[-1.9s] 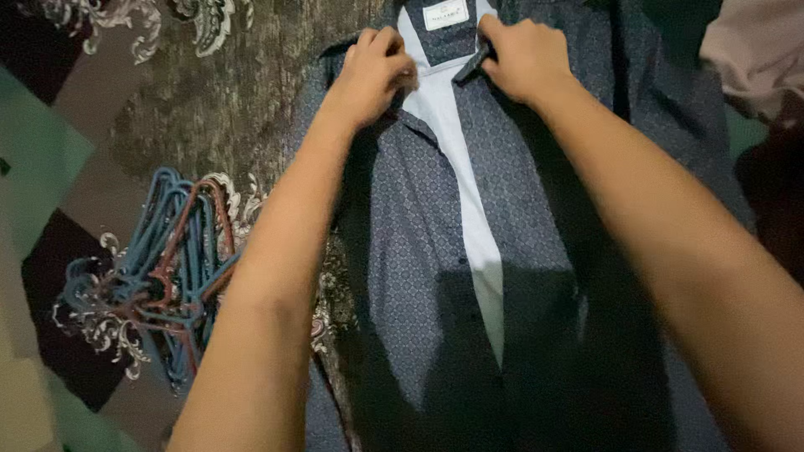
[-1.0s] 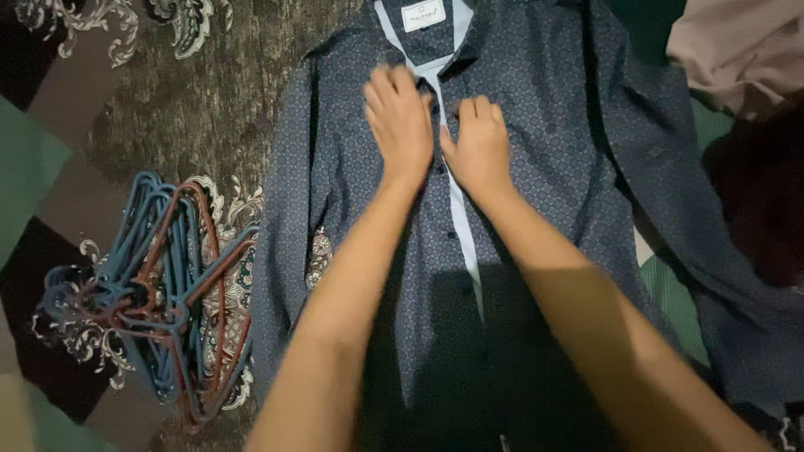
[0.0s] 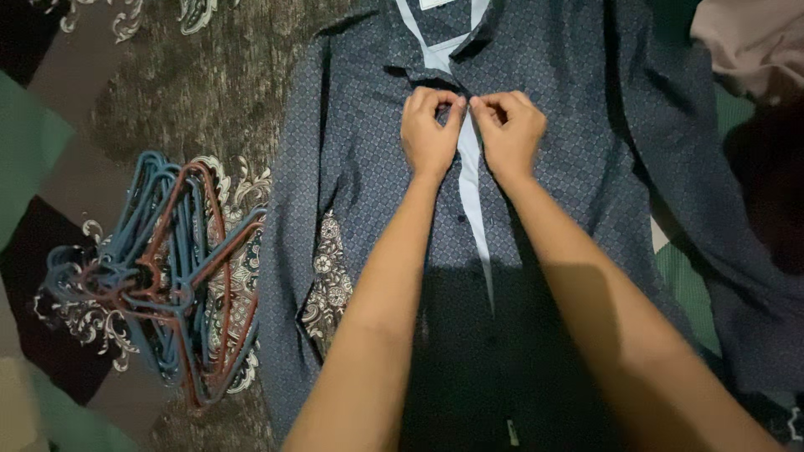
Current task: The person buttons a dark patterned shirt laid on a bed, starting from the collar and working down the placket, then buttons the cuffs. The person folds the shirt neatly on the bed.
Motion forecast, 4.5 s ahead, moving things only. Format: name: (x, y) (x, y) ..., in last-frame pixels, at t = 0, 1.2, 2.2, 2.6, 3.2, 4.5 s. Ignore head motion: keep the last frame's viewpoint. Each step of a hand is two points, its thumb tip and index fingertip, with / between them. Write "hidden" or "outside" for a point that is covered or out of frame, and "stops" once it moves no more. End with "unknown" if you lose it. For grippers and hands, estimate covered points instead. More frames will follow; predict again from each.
left hand: (463, 101)/(455, 102) (456, 118)/(447, 119) (459, 123)/(455, 123) (461, 124)/(456, 122) (457, 122)/(454, 121) (452, 118)/(450, 114)
right hand: (477, 102)/(484, 102) (472, 111)/(477, 109) (477, 122)/(475, 118) (467, 124)/(472, 118) (468, 122)/(474, 115) (465, 123)/(468, 113)

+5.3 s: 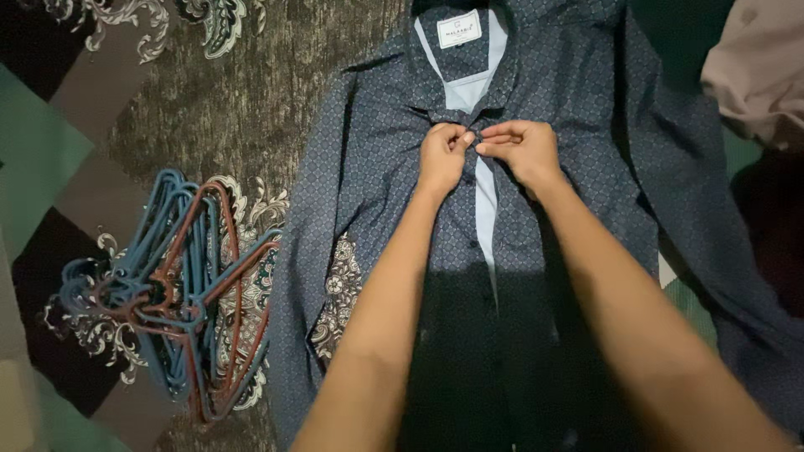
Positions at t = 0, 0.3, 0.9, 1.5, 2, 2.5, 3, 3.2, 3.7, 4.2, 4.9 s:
left hand: (469, 135)/(464, 137) (469, 135)/(465, 137) (478, 139)/(471, 131) (471, 140)/(469, 135) (477, 137)/(470, 132) (474, 144)/(468, 133) (471, 143)/(467, 135) (472, 140)/(468, 133) (472, 187)/(472, 180) (473, 172)/(467, 172) (486, 177)/(484, 176)
right hand: (483, 148)/(485, 135) (483, 146)/(484, 134) (491, 133)/(488, 126) (487, 138)/(484, 133) (487, 134)/(483, 127) (486, 137)/(483, 130) (484, 139)/(479, 130) (484, 139)/(481, 128) (486, 201)/(504, 172) (496, 195)/(504, 194) (497, 177)/(501, 175)

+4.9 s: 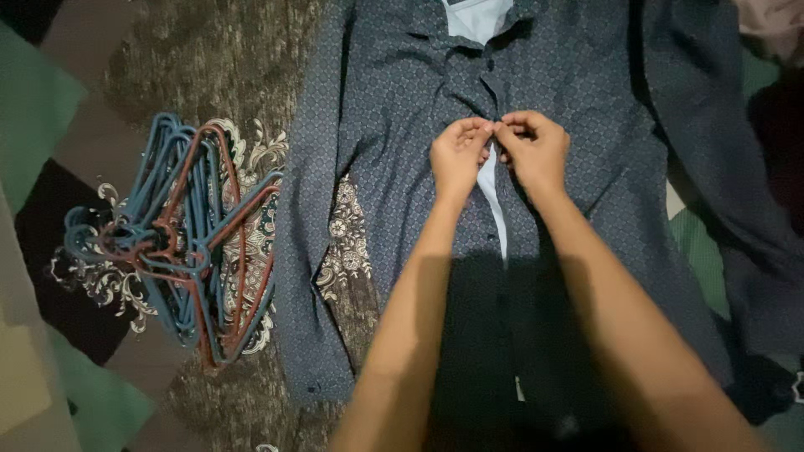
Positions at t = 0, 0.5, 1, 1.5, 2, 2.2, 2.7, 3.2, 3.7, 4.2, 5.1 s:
dark blue patterned shirt: (500, 183) (503, 187) (506, 188) (502, 189) (505, 189) (507, 191) (509, 194) (509, 197) (508, 194) (509, 192) (513, 205)
left hand: (489, 126)/(487, 126) (489, 130)/(487, 129) (493, 132)/(493, 131) (490, 130)/(492, 132) (490, 130)/(494, 126) (495, 132)/(495, 131) (490, 132)/(492, 134) (492, 131)/(489, 127) (481, 137)/(463, 132) (490, 128)/(485, 103) (487, 187)/(486, 183)
right hand: (500, 126)/(504, 123) (500, 133)/(507, 130) (501, 134)/(503, 136) (503, 135)/(500, 134) (502, 136)/(503, 133) (502, 138)/(504, 134) (500, 140)/(504, 134) (500, 145)/(503, 140) (498, 143)/(502, 138) (500, 140)/(507, 133) (519, 216)/(522, 198)

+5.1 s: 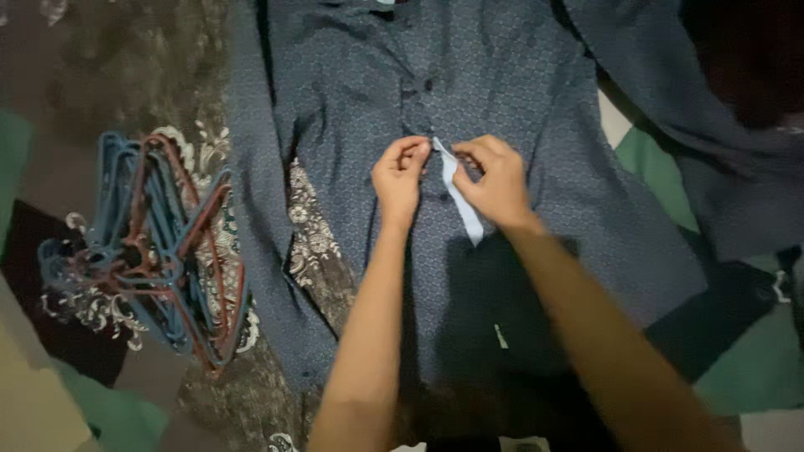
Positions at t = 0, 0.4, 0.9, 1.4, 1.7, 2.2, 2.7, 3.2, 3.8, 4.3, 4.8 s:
left hand: (425, 146)/(425, 141) (413, 148)/(410, 145) (424, 149)/(419, 150) (423, 151)/(417, 152) (426, 150)/(420, 152) (433, 150)/(426, 150) (435, 147)/(429, 148) (436, 142)/(429, 145) (443, 143)/(440, 143) (442, 143)/(442, 141) (443, 149)/(445, 147)
right hand: (457, 168)/(456, 149) (447, 140)/(454, 135) (448, 145)/(452, 143) (442, 148)/(450, 147) (446, 149)/(454, 149) (457, 144)/(464, 146) (461, 143)/(467, 146) (464, 134)/(465, 134) (459, 144)/(466, 136) (462, 153)/(467, 148) (458, 151)/(460, 144)

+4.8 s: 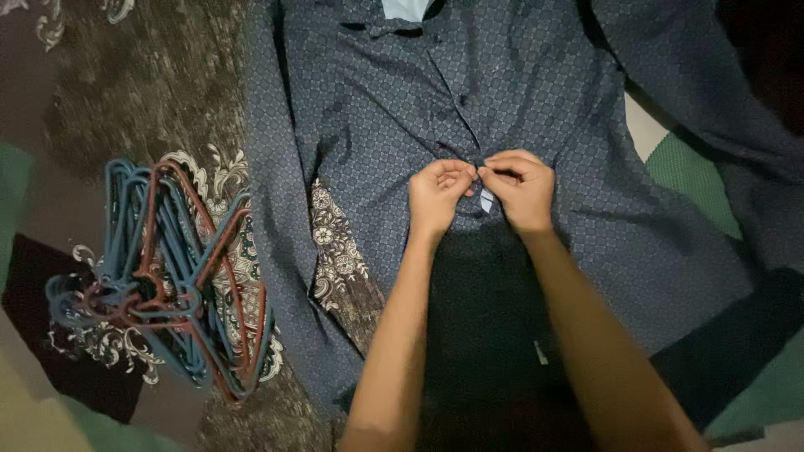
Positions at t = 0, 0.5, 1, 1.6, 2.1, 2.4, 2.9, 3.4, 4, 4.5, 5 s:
dark blue patterned shirt: (485, 172) (484, 173) (482, 173) (470, 163) (466, 157) stops
left hand: (469, 171)/(470, 168) (471, 169)/(473, 168) (466, 171)/(472, 167) (455, 160)/(455, 161) (459, 158)/(452, 154) (464, 154)/(455, 153) (464, 148)/(462, 154) (457, 151)/(455, 157) (458, 150)/(451, 153) (462, 154)/(451, 158) (466, 160)/(454, 157)
right hand: (485, 173)/(487, 165) (485, 172)/(487, 165) (482, 173)/(484, 164) (470, 163)/(472, 157) (466, 160)/(468, 152) (472, 154)/(472, 149) (470, 157)/(469, 152) (468, 159)/(469, 152) (468, 153)/(472, 143) stops

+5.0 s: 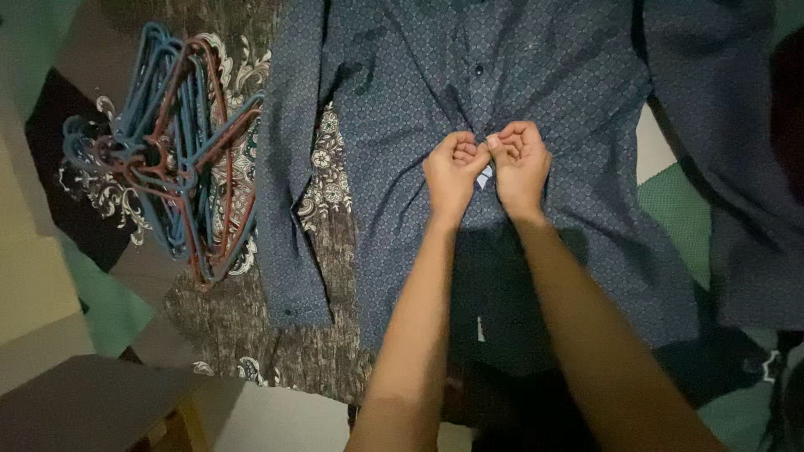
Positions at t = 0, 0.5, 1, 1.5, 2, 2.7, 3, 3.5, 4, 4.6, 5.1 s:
left hand: (486, 147)/(476, 141) (487, 141)/(471, 139) (489, 149)/(477, 143) (483, 155)/(475, 143) (474, 155)/(475, 148) (475, 151)/(476, 150) (477, 150)/(476, 151) (477, 149)/(479, 147) (450, 176)/(447, 172) (468, 189)/(463, 186) (478, 205)/(479, 201)
right hand: (492, 139)/(500, 133) (496, 138)/(500, 136) (484, 140)/(492, 134) (481, 135)/(487, 137) (478, 135)/(483, 142) (486, 150)/(491, 142) (489, 151)/(492, 143) (487, 152)/(489, 143) (494, 146)/(496, 136) (486, 200)/(498, 192) (499, 198)/(503, 196)

